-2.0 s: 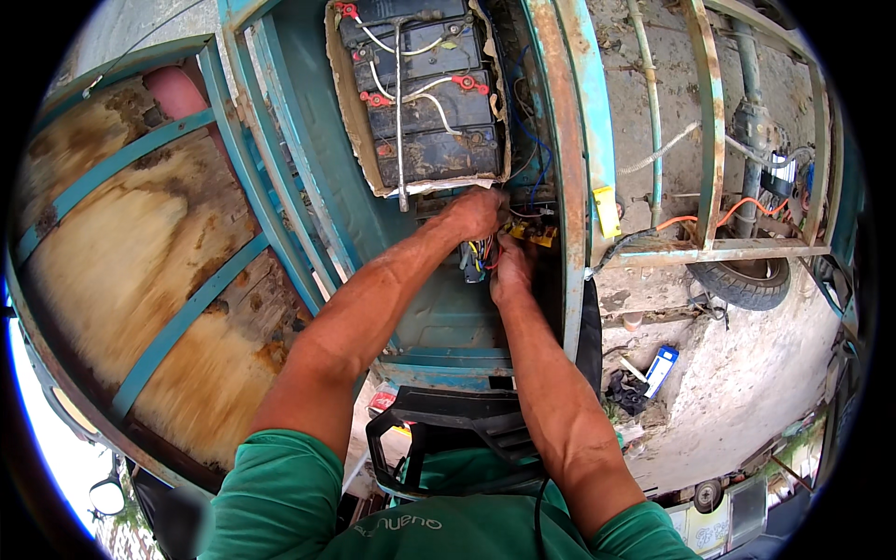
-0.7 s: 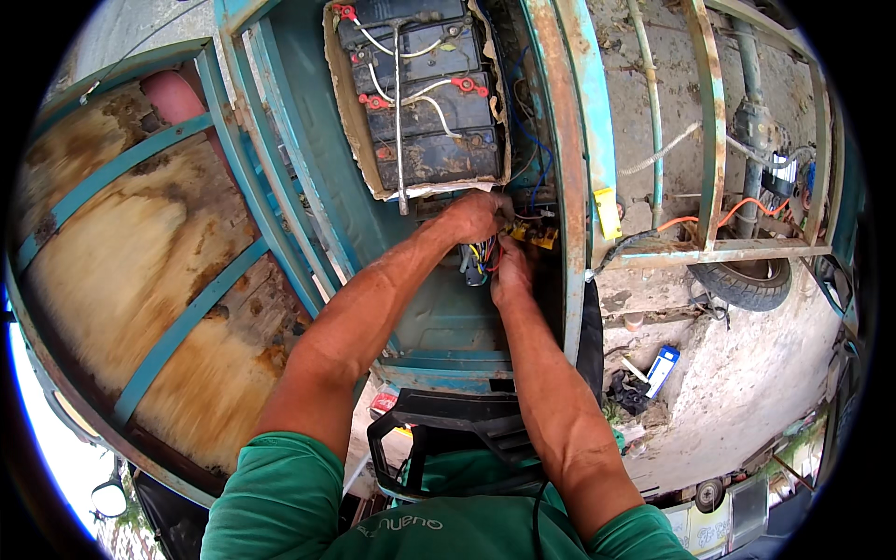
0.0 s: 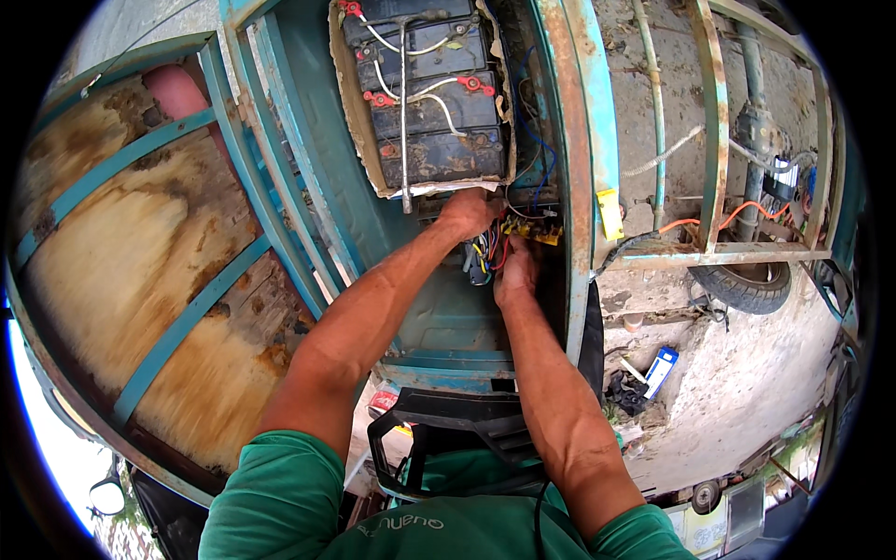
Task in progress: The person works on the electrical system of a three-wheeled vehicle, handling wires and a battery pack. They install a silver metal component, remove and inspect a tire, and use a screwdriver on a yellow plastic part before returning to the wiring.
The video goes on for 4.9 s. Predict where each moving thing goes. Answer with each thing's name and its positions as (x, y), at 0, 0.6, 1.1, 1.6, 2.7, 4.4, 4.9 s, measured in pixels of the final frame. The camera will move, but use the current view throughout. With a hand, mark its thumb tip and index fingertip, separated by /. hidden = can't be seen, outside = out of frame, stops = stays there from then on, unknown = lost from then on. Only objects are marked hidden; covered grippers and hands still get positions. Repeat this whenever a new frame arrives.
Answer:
worn yellow terminal block with metal studs: (535, 234) (534, 232) (539, 232) (540, 237) (537, 238) (637, 345) (734, 353)
bundle of multicolored wires with connectors: (484, 253) (485, 257) (489, 255) (491, 265) (485, 261) (507, 225) hidden
left hand: (502, 208)/(496, 206) (512, 220)/(507, 216) (510, 217)/(504, 214) (515, 248)/(492, 235) (499, 230)/(493, 223) (458, 223)/(447, 200) (652, 253)/(617, 241)
right hand: (510, 232)/(517, 225) (505, 232)/(514, 224) (513, 231)/(520, 224) (535, 231)/(530, 225) (532, 228)/(526, 228) (638, 361)/(631, 328) (721, 358)/(722, 345)

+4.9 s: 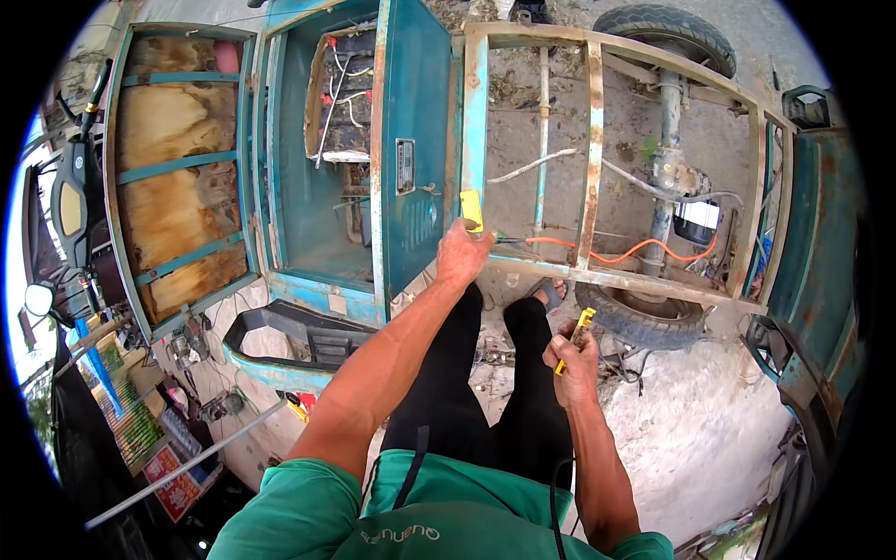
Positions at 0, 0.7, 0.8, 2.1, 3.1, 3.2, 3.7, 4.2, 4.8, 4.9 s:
worn yellow terminal block with metal studs: (575, 340) (588, 334) (592, 329) (586, 318) (592, 270) (594, 272) (563, 291) (578, 336) (545, 366) (546, 366)
bright yellow plastic junction box with cover: (472, 211) (502, 232) (509, 239) (547, 306) (554, 283) (553, 286) (520, 296) (545, 330) (520, 354) (522, 355)
left hand: (490, 233)/(467, 223) (487, 240)/(518, 227) (490, 247)/(522, 233) (532, 300)/(531, 287) (515, 330)/(520, 316) (521, 333)/(526, 315) (526, 343)/(526, 337) (539, 369)/(540, 363) (511, 389)/(506, 384) (513, 388)/(508, 385)
right hand: (554, 338)/(561, 330) (566, 326)/(573, 323) (568, 321)/(575, 316) (551, 326)/(558, 278) (581, 270)/(551, 257) (577, 274)/(549, 252) (553, 297)/(542, 274) (573, 341)/(577, 321) (538, 374)/(556, 358) (540, 374)/(555, 358)

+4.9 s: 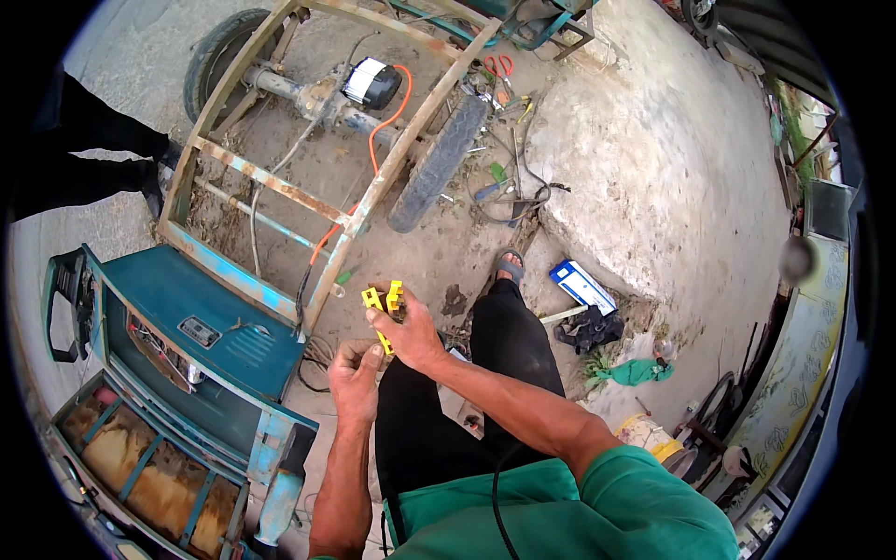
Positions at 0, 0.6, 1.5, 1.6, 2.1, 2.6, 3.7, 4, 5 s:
worn yellow terminal block with metal studs: (395, 298) (454, 279) (481, 192) (481, 193) (473, 184) (471, 185) (480, 194) stops
bright yellow plastic junction box with cover: (377, 318) (446, 295) (470, 196) (463, 200) (442, 213) (432, 228) (436, 241) (436, 246) (440, 248)
blue-handled screwdriver: (491, 190) (491, 190) (491, 190) (491, 190) (491, 190) (491, 190) (491, 190) (491, 190) (473, 183)
left hand: (378, 345)/(377, 348) (425, 324)/(426, 326) (477, 205)/(466, 195) (469, 205)/(458, 195) (445, 215)/(434, 208) (438, 232)/(425, 223) (440, 243)/(430, 233) (440, 251)/(429, 239) (444, 258)/(435, 243)
right hand: (369, 312)/(377, 288) (441, 287)/(439, 276) (477, 203)/(473, 189) (478, 204)/(478, 188) (475, 189)/(475, 172) (474, 188)/(475, 173) (501, 133)/(504, 122) (512, 115)/(516, 114) (482, 185)/(479, 175)

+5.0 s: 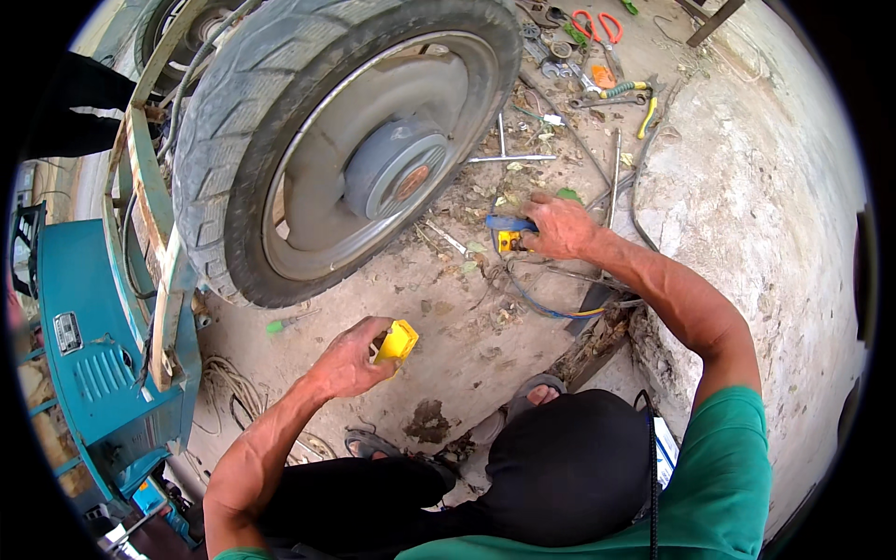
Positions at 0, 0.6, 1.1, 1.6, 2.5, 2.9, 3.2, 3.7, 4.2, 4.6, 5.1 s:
bright yellow plastic junction box with cover: (396, 342) (352, 359) (326, 374) (330, 368) (317, 333) (311, 338) (310, 339) (309, 340) (310, 337) (321, 327) (316, 325)
blue-handled screwdriver: (518, 224) (415, 310) (352, 354) (328, 365) (284, 386) (284, 386) (284, 385) (283, 387) (290, 376) (314, 365) (294, 353)
left hand: (395, 364)/(394, 328) (345, 378)/(352, 336) (328, 377)/(328, 362) (343, 379)/(332, 359) (259, 413)/(244, 397) (260, 412)/(244, 396) (260, 414)/(243, 398) (261, 416)/(243, 399) (268, 410)/(255, 399) (273, 382)/(284, 375) (249, 384)/(262, 373)
right hand: (533, 232)/(534, 211) (404, 317)/(398, 304) (325, 370)/(325, 347) (334, 368)/(336, 348) (291, 294)/(298, 317) (285, 301)/(294, 318) (284, 302)/(292, 319) (282, 305)/(291, 318) (282, 315)/(297, 313) (300, 317)/(311, 309) (287, 299)/(303, 300)

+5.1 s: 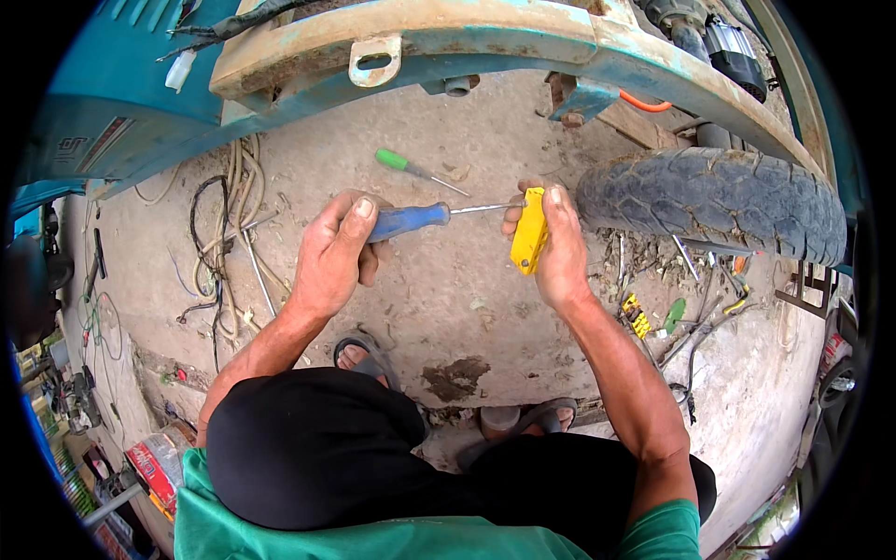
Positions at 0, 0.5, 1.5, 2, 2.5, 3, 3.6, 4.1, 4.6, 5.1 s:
bright yellow plastic junction box with cover: (529, 231) (530, 231) (534, 227) (531, 231) (544, 215) (547, 215) (537, 215) (534, 221) (509, 224) (499, 230)
blue-handled screwdriver: (423, 217) (417, 214) (421, 259) (442, 272) (423, 249) (426, 247) (416, 247) (417, 249) (401, 251) (403, 249)
left hand: (378, 214)/(386, 211) (396, 210)/(392, 193) (389, 253)/(395, 241) (419, 295)/(431, 258) (399, 235)/(403, 224) (395, 245)/(393, 226) (383, 237)/(392, 220) (389, 239)/(388, 226) (356, 219)/(372, 232) (378, 230)/(383, 225)
right hand: (554, 187)/(518, 188) (548, 184)/(518, 188) (560, 169)/(521, 183) (544, 175)/(514, 189) (568, 163)/(534, 170) (575, 168)/(533, 171) (562, 166)/(523, 171) (559, 172)/(519, 178) (532, 174)/(498, 187) (521, 186)/(492, 198)

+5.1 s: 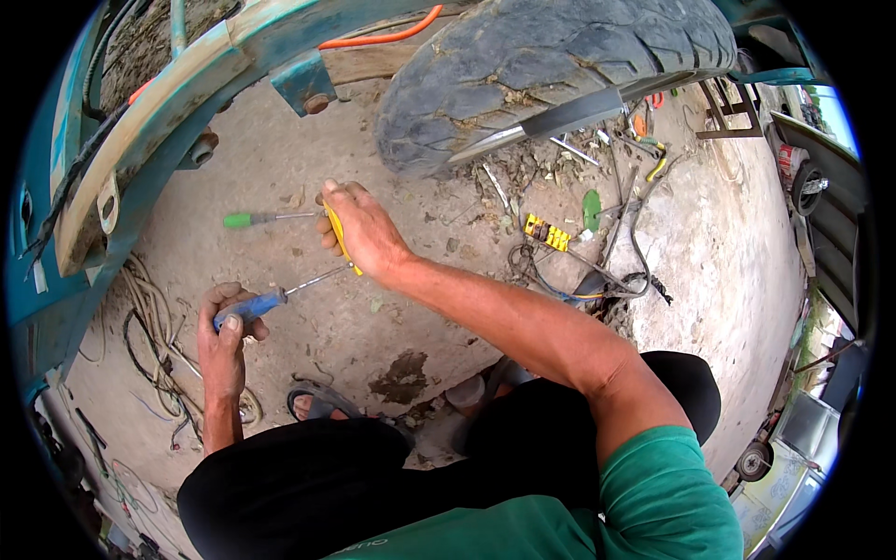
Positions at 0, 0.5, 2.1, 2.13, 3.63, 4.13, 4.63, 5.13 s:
bright yellow plastic junction box with cover: (340, 235) (360, 226) (336, 253) (336, 255) (332, 257) (326, 282) (322, 290) (322, 295)
blue-handled screwdriver: (263, 302) (255, 298) (191, 349) stops
left hand: (230, 301)/(240, 291) (217, 290)/(246, 297) (326, 287)/(323, 284) (329, 289)/(325, 285) (285, 277)/(283, 281) (303, 269)/(298, 267) (297, 275)/(293, 279) (299, 278)/(298, 283)
right hand: (331, 185)/(323, 208) (353, 171)/(336, 195) (320, 204)/(314, 219) (320, 205)/(314, 219) (324, 207)/(317, 220) (305, 240)/(309, 244) (302, 249)/(313, 257) (301, 251)/(313, 263)

